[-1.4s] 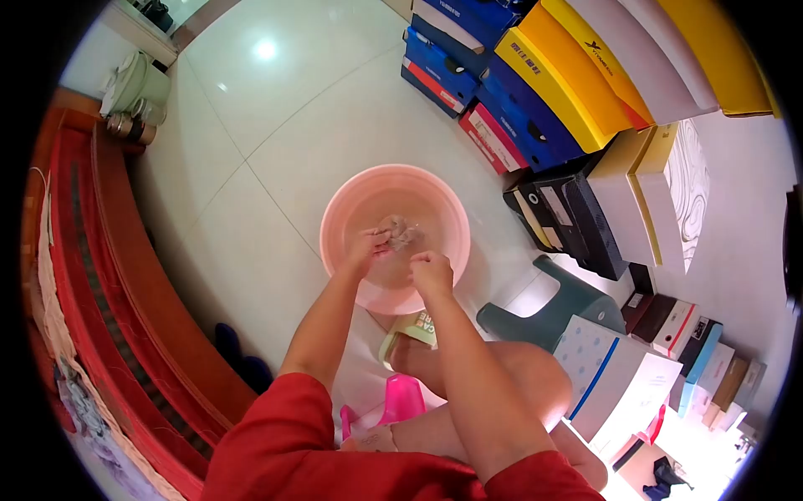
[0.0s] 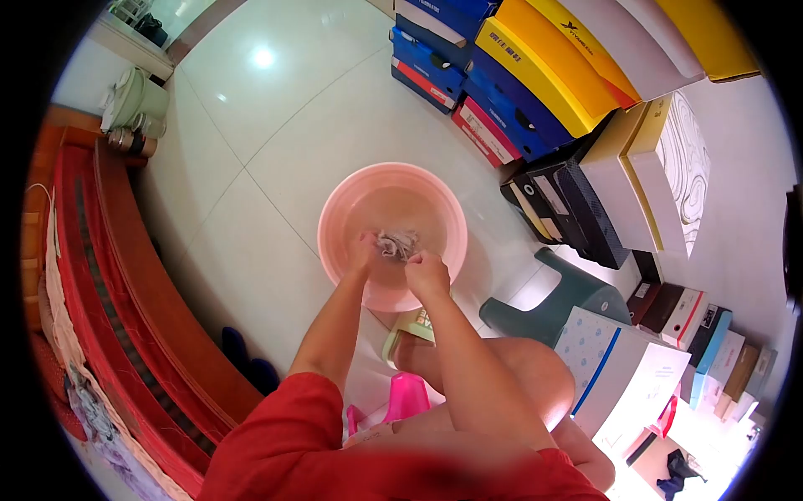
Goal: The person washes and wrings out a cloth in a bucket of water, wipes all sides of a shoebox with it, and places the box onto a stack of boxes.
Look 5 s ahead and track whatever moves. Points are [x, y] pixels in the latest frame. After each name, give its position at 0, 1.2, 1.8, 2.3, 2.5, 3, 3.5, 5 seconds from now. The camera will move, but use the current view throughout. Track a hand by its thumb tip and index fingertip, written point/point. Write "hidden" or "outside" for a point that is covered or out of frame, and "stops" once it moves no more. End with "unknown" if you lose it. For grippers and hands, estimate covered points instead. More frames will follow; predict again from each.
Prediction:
gray-beige cloth: [397, 245] [399, 240] [402, 244] [402, 261] [403, 267] [387, 249] hidden [429, 289]
left hand: [376, 235]/[378, 234] [400, 255]/[391, 234] [397, 253]/[394, 252] [399, 281]/[392, 276] [395, 273]/[391, 262] [391, 254]/[376, 236] [418, 264]/[397, 237] [438, 317]/[425, 267]
right hand: [411, 266]/[408, 265] [409, 267]/[410, 268] [407, 254]/[415, 255] [417, 231]/[395, 241] [399, 242]/[388, 241] [386, 217]/[379, 230] [391, 215]/[387, 247] [441, 283]/[451, 255]

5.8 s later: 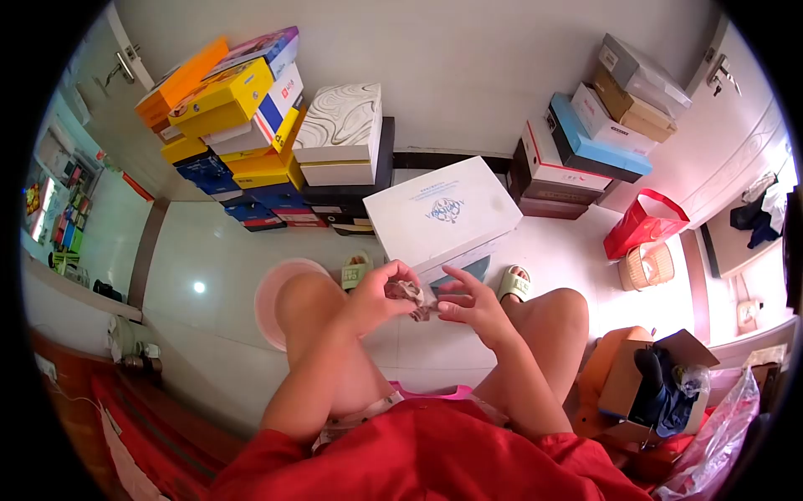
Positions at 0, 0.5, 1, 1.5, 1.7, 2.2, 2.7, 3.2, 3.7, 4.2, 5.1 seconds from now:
gray-beige cloth: [412, 298] [413, 269] [421, 264] [427, 265] [430, 264] [534, 235] [513, 238] [518, 232] [515, 205] [473, 198] [480, 192]
white shoebox with blue stripe and pattern: [443, 219] [443, 219] [443, 219] [443, 219] [443, 219] [443, 219] [441, 223] [436, 242] [429, 242] [439, 231] [439, 231]
left hand: [416, 309]/[414, 285] [417, 254]/[397, 251] [409, 247]/[391, 222] [394, 239]/[381, 219] [395, 242]/[372, 222] [414, 284]/[400, 257] [414, 304]/[389, 259] [372, 230]/[374, 209] [372, 220]/[370, 222] [471, 212]/[477, 196] [488, 221]/[491, 190]
right hand: [439, 298]/[440, 285] [423, 300]/[422, 278] [445, 275]/[447, 274] [467, 261]/[467, 269] [473, 255]/[465, 263] [536, 236]/[534, 232] [514, 225]/[509, 222] [512, 222]/[508, 236] [510, 206]/[512, 212] [500, 207]/[499, 196] [497, 208]/[492, 193]

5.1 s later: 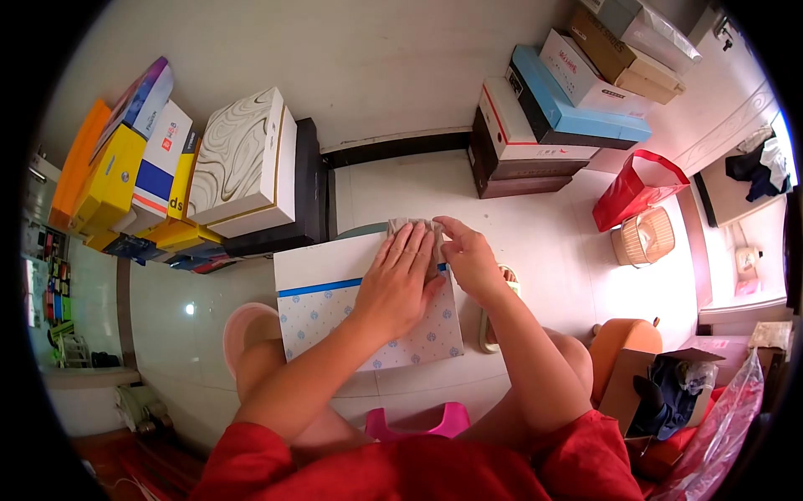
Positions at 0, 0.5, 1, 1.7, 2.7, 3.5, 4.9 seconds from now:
gray-beige cloth: [415, 238] [420, 241] [436, 239] [430, 246] [394, 247] [427, 239] [357, 259]
left hand: [433, 279]/[430, 233] [445, 288]/[434, 235] [457, 306]/[457, 242] [437, 286]/[448, 248] [402, 286]/[413, 244] [436, 279]/[446, 236] [389, 291]/[362, 244]
right hand: [447, 248]/[438, 222] [449, 247]/[438, 220] [457, 259]/[446, 221] [453, 259]/[442, 220] [449, 258]/[443, 220] [448, 259]/[444, 221] [424, 257]/[413, 228]

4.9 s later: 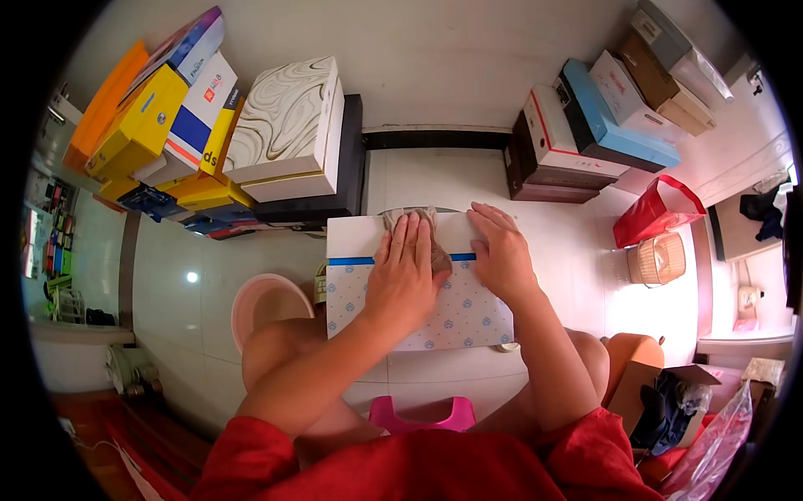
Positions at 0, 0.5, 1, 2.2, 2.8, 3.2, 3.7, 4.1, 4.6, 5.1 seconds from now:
gray-beige cloth: [415, 235] [453, 234] [485, 229] [396, 230] [340, 243] [394, 228] [344, 233] [394, 242] [348, 247] [358, 292]
left hand: [442, 272]/[424, 222] [482, 286]/[471, 231] [512, 293]/[503, 234] [436, 295]/[414, 229] [398, 285]/[345, 234] [436, 295]/[412, 227] [409, 280]/[355, 222] [442, 309]/[416, 239] [407, 298]/[358, 237] [323, 280]/[301, 224]
right hand: [481, 243]/[474, 213] [504, 249]/[498, 199] [511, 242]/[500, 202] [432, 235]/[422, 214] [430, 244]/[416, 220] [435, 245]/[420, 217] [438, 248]/[421, 218] [442, 245]/[429, 204] [440, 248]/[427, 215] [380, 295]/[368, 270]

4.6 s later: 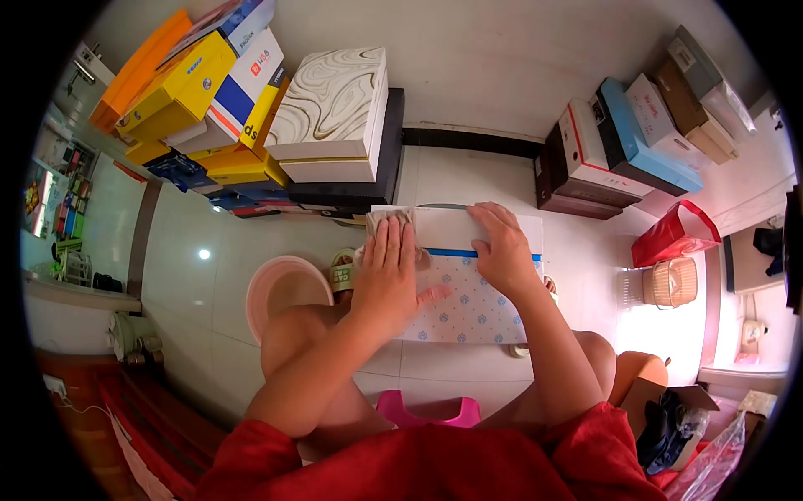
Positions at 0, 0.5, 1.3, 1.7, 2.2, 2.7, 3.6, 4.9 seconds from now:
gray-beige cloth: [393, 233] [401, 277] [374, 315] [410, 313] [377, 287] [375, 319] [431, 266] [381, 337]
left hand: [445, 289]/[404, 225] [368, 262]/[350, 204] [358, 337]/[372, 235] [359, 340]/[373, 238] [358, 331]/[373, 239] stops
right hand: [480, 244]/[473, 210] [422, 283]/[415, 256] [395, 344]/[366, 319] [424, 333]/[401, 316] [390, 310]/[369, 280] [391, 343]/[364, 323] [434, 294]/[430, 256] [396, 357]/[375, 342]

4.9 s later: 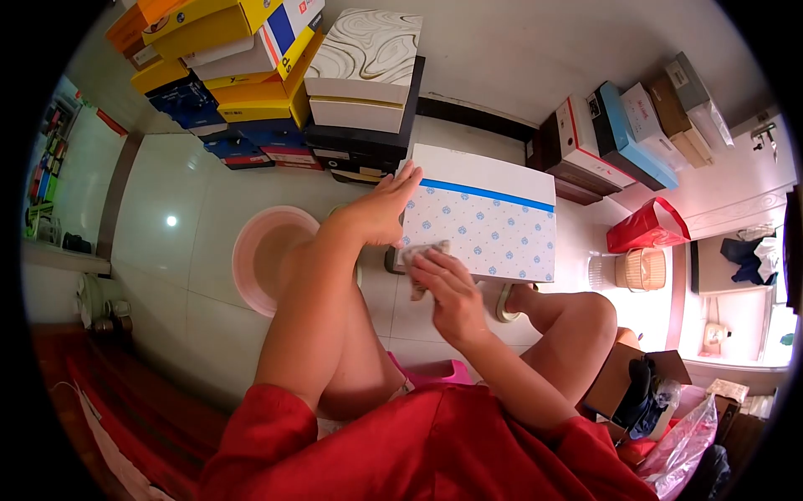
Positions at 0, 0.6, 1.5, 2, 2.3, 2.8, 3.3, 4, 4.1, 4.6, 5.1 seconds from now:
gray-beige cloth: [424, 264] [422, 262] [480, 243] [477, 252] [475, 212] [513, 222] [476, 222] [474, 213] [460, 219] [471, 220] [520, 258]
right hand: [436, 287]/[419, 268] [433, 292]/[414, 267] [466, 265]/[472, 237] [466, 278]/[472, 251] [459, 234]/[469, 205] [506, 235]/[512, 210] [474, 250]/[470, 218] [466, 240]/[466, 204] [463, 246]/[459, 211] [465, 246]/[469, 212] [511, 284]/[517, 252]

